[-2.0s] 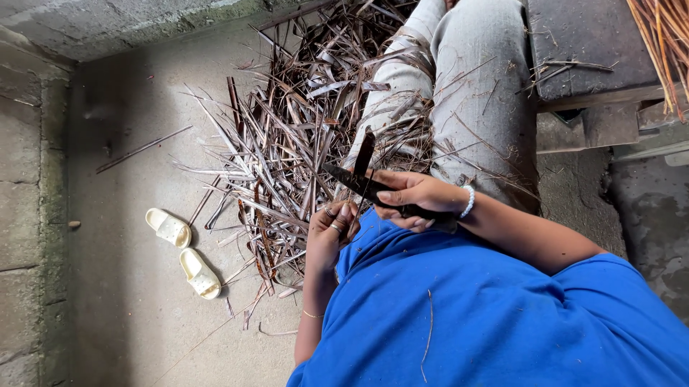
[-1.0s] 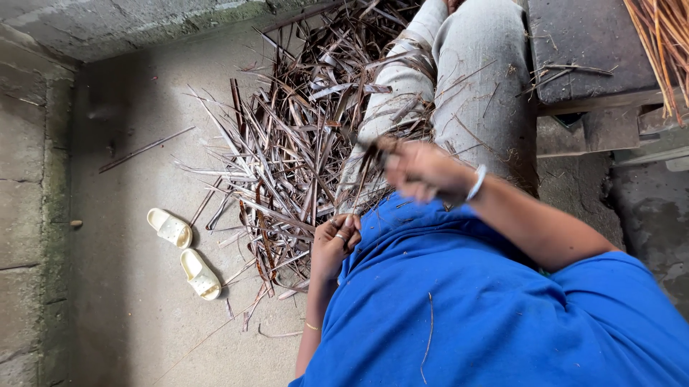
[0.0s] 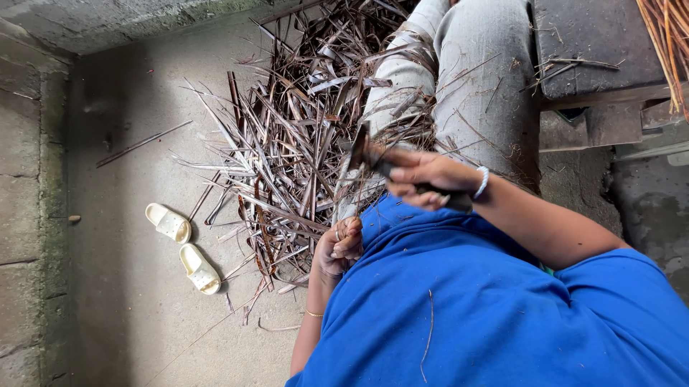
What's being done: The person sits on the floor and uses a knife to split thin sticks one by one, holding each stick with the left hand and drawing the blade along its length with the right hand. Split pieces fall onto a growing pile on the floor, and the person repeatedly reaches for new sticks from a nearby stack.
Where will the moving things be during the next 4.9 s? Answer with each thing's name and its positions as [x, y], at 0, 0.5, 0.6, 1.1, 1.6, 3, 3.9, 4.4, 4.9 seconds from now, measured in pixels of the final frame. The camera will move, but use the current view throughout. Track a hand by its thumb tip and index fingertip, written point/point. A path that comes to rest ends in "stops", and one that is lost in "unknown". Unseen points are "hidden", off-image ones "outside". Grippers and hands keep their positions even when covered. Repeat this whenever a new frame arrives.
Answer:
dark-bladed knife: [401, 175] [398, 183] [389, 201] [393, 168] [396, 173] [382, 184] [381, 187] [445, 126] hidden
thin palm rib with a leaf remnant: [360, 189] [363, 188] [370, 195] [362, 176] [360, 180] [348, 189] [365, 178] [440, 132] outside
left hand: [355, 231]/[351, 230] [355, 229]/[354, 230] [357, 226]/[357, 234] [354, 206]/[366, 207] [355, 205]/[367, 206] [345, 203]/[354, 213] [356, 202]/[364, 220] [337, 192]/[329, 172] [339, 195]/[335, 177]
right hand: [396, 172]/[371, 152] [396, 180]/[373, 162] [393, 204]/[367, 188] [390, 172]/[369, 139] [391, 170]/[368, 145] [373, 181]/[348, 166] [397, 169]/[378, 171] [471, 118]/[454, 121] outside

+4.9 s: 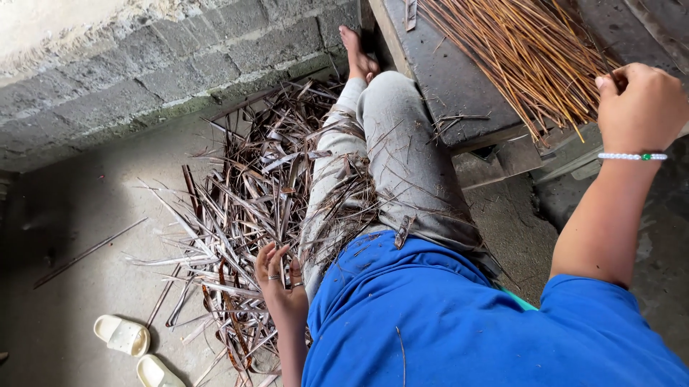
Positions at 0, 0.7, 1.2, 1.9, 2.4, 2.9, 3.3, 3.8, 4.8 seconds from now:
dark-bladed knife: hidden hidden hidden [614, 69] [332, 226] [329, 235] [327, 251] [325, 255] [333, 272]
long dried palm leaflet stick: hidden hidden [663, 49] [576, 40] [200, 162] [221, 164] [261, 140] [295, 149] [270, 171]
left hand: [296, 265]/[289, 249] [303, 265]/[299, 251] [310, 261]/[307, 246] [333, 254]/[334, 238] [332, 242]/[318, 220] [290, 254]/[299, 247] [309, 251]/[312, 242] [314, 259]/[319, 255] [315, 277]/[312, 288]
right hand: [603, 77]/[614, 81] [653, 52]/[659, 39] [681, 91]/outside [570, 96]/[576, 87] [322, 241]/[321, 237] [329, 241]/[315, 235] [323, 254]/[303, 236] [319, 255]/[294, 240] [335, 267]/[309, 261]

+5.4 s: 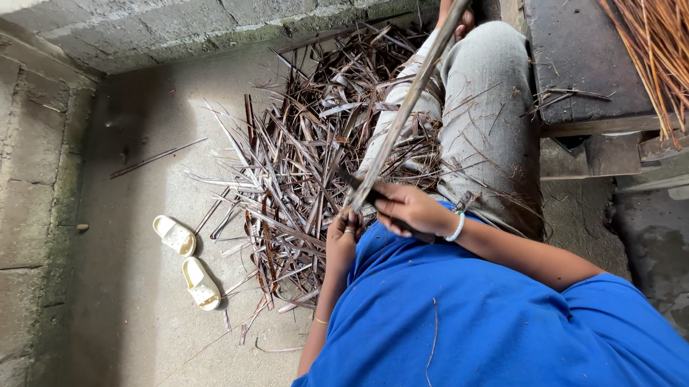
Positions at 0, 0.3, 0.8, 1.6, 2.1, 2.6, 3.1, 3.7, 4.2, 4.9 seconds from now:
dark-bladed knife: [382, 202] [385, 188] [370, 196] [369, 203] [374, 195] [375, 184] [379, 173] [409, 146] [398, 156] [376, 191]
long dried palm leaflet stick: [407, 108] [386, 110] [370, 110] [350, 105] [366, 114] [381, 119] [371, 141] [242, 284] [234, 113] [330, 98]
left hand: [353, 215]/[359, 226] [346, 241]/[343, 251] [314, 234]/[322, 230] [339, 217]/[345, 220] [334, 237]/[339, 246] [314, 256]/[319, 260] [292, 278]/[297, 276] [261, 320]/[263, 318] [277, 231]/[276, 227] [318, 206]/[325, 202]
right hand: [380, 201]/[362, 183] [381, 188]/[365, 167] [364, 197]/[350, 180] [361, 198]/[349, 189] [367, 187]/[353, 176] [370, 177]/[358, 168] [381, 165]/[365, 154] [407, 137]/[403, 142] [399, 151]/[386, 152] [375, 191]/[358, 162]

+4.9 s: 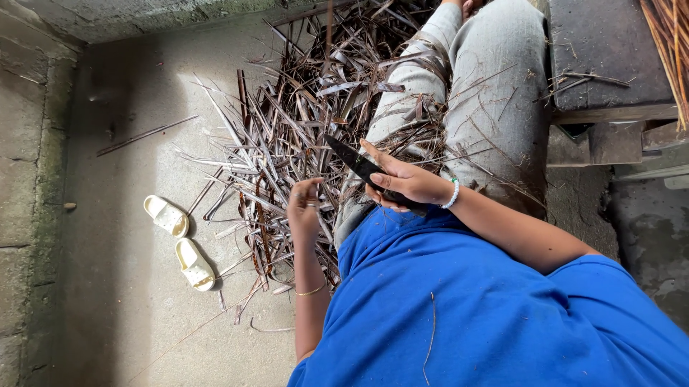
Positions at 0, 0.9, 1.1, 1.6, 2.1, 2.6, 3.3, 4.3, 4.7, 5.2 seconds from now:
dark-bladed knife: [375, 175] [418, 129] [404, 163] [381, 203] [378, 209] [389, 181] [387, 192] [387, 205] [413, 165] [428, 154]
long dried palm leaflet stick: [328, 75] [422, 91] [400, 87] [381, 90] [368, 95] [394, 98] [378, 97] [396, 89] [408, 93] [415, 103]
left hand: [314, 190]/[321, 186] [368, 204]/[358, 190] [371, 202]/[364, 192] [356, 199]/[356, 191] [350, 202]/[346, 213] [345, 211]/[354, 222] [345, 207]/[356, 217] [350, 207]/[351, 202] [352, 212]/[354, 208] [337, 217]/[340, 216]
right hand: [374, 175]/[357, 145] [421, 133]/[413, 91] [405, 163]/[386, 129] [381, 203]/[355, 173] [380, 209]/[352, 187] [389, 182]/[367, 148] [389, 193]/[363, 162] [387, 206]/[358, 171] [411, 171]/[388, 128] [427, 155]/[408, 108]

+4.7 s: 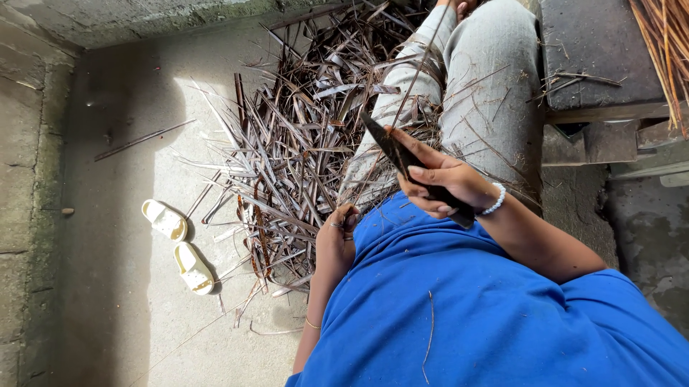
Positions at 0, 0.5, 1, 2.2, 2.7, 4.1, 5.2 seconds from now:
dark-bladed knife: [413, 169] [428, 158] [417, 168] [421, 167] [426, 174] [467, 128] [410, 187]
long dried palm leaflet stick: [407, 97] [414, 106] [417, 109] [427, 104] [429, 104] [440, 105] [413, 114]
left hand: [352, 216]/[355, 212] [337, 221]/[340, 220] [330, 224]/[333, 212] [321, 233]/[330, 232] [309, 229]/[315, 228] [280, 238]/[286, 230] [352, 206]/[364, 212]
right hand: [411, 175]/[388, 132] [427, 159]/[407, 112] [416, 167]/[396, 125] [423, 171]/[400, 130] [425, 172]/[404, 127] [469, 131]/[460, 82] [411, 187]/[386, 159]

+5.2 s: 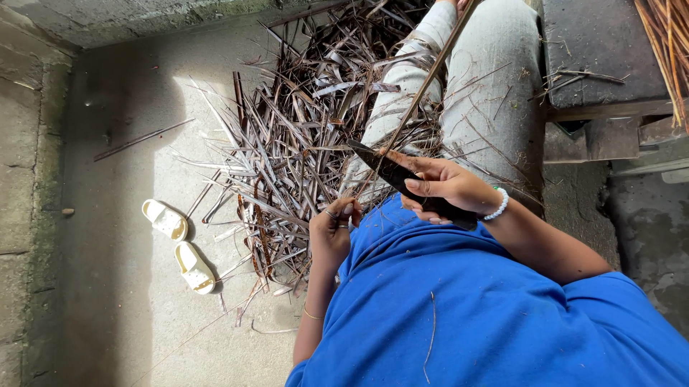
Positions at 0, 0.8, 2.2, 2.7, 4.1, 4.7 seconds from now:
dark-bladed knife: [409, 184] [422, 169] [415, 175] [418, 172] [423, 168] [405, 190]
long dried palm leaflet stick: [411, 110] [416, 104] [405, 108] [409, 109] [417, 104] [396, 127]
left hand: [350, 203]/[363, 210] [350, 218]/[360, 234] [349, 226]/[354, 242] [349, 226]/[355, 242] [350, 224]/[358, 232] [353, 206]/[362, 206]
right hand: [410, 184]/[384, 156] [420, 173]/[396, 137] [415, 179]/[390, 145] [415, 178]/[391, 145] [421, 172]/[399, 134] [404, 192]/[380, 160]

